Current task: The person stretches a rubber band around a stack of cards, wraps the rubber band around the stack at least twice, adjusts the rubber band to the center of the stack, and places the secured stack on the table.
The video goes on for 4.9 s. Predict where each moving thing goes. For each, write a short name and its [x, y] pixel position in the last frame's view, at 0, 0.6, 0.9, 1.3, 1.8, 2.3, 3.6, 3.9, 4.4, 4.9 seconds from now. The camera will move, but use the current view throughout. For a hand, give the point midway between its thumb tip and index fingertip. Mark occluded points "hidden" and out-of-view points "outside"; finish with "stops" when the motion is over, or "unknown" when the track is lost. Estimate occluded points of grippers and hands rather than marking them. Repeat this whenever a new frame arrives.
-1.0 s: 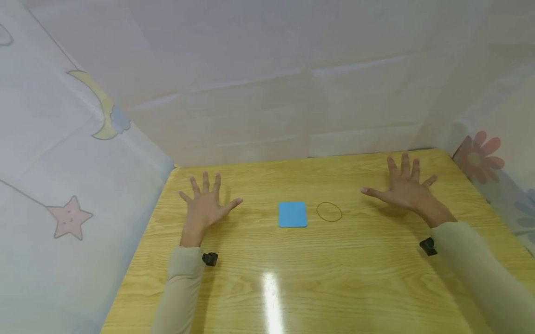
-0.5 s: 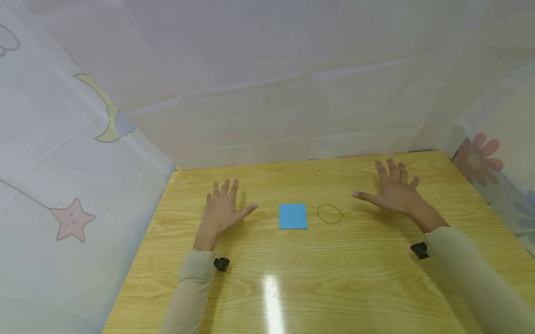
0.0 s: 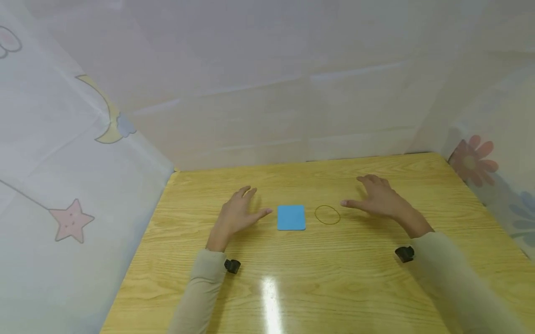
left hand: [268, 200] [286, 212] [292, 217] [296, 218] [297, 219] [297, 219] stops
right hand: [357, 190] [350, 201] [347, 207] [343, 212] stops

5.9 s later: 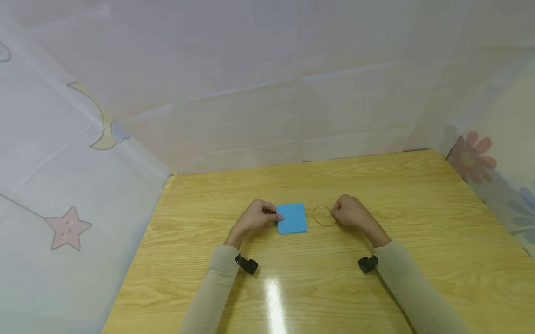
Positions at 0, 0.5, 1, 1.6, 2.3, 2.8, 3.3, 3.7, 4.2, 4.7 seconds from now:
stack of blue cards: [292, 219] [291, 217] [290, 212] [293, 215] [295, 219] [297, 219] [296, 216] [295, 214] [292, 211] [290, 206]
thin yellowish rubber band: [324, 215] [322, 217] [321, 214] [322, 204] [315, 200] [313, 201] [313, 202] [312, 202] [305, 203] [300, 202]
left hand: [287, 220] [287, 216] [284, 215] [286, 213] [288, 215] [290, 217] [289, 216] [289, 212] [286, 210] [284, 207]
right hand: [341, 217] [336, 211] [330, 205] [327, 198] [319, 197] [317, 198] [316, 200] [315, 203] [311, 206] [308, 210]

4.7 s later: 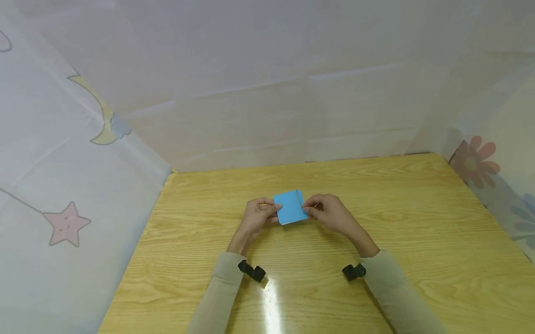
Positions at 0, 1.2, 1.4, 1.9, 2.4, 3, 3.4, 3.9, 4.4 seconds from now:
stack of blue cards: [291, 207] [284, 196] [283, 194] [278, 190] [281, 189] [284, 189] [284, 186] [290, 189] [290, 190]
thin yellowish rubber band: [302, 203] [295, 199] [294, 197] [290, 196] [292, 196] [290, 196] [295, 190] [300, 190] [302, 189]
left hand: [285, 208] [278, 199] [276, 197] [273, 193] [277, 192] [279, 192] [279, 190] [283, 193] [283, 192]
right hand: [310, 211] [307, 215] [306, 214] [304, 221] [304, 219] [300, 220] [305, 204] [314, 198] [317, 199]

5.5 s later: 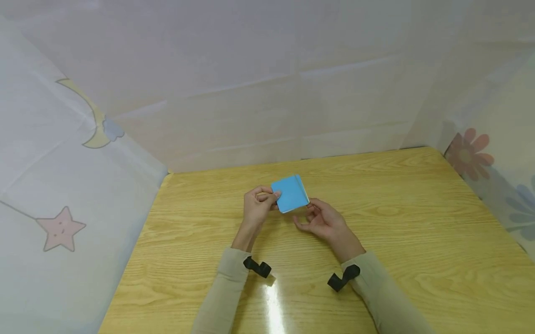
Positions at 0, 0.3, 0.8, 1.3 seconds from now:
stack of blue cards: [289, 193] [286, 192] [273, 183] [270, 180]
thin yellowish rubber band: [302, 197] [301, 197] [286, 189] [279, 188]
left hand: [284, 195] [280, 194] [267, 186] [264, 183]
right hand: [315, 199] [315, 198] [303, 204] [293, 218]

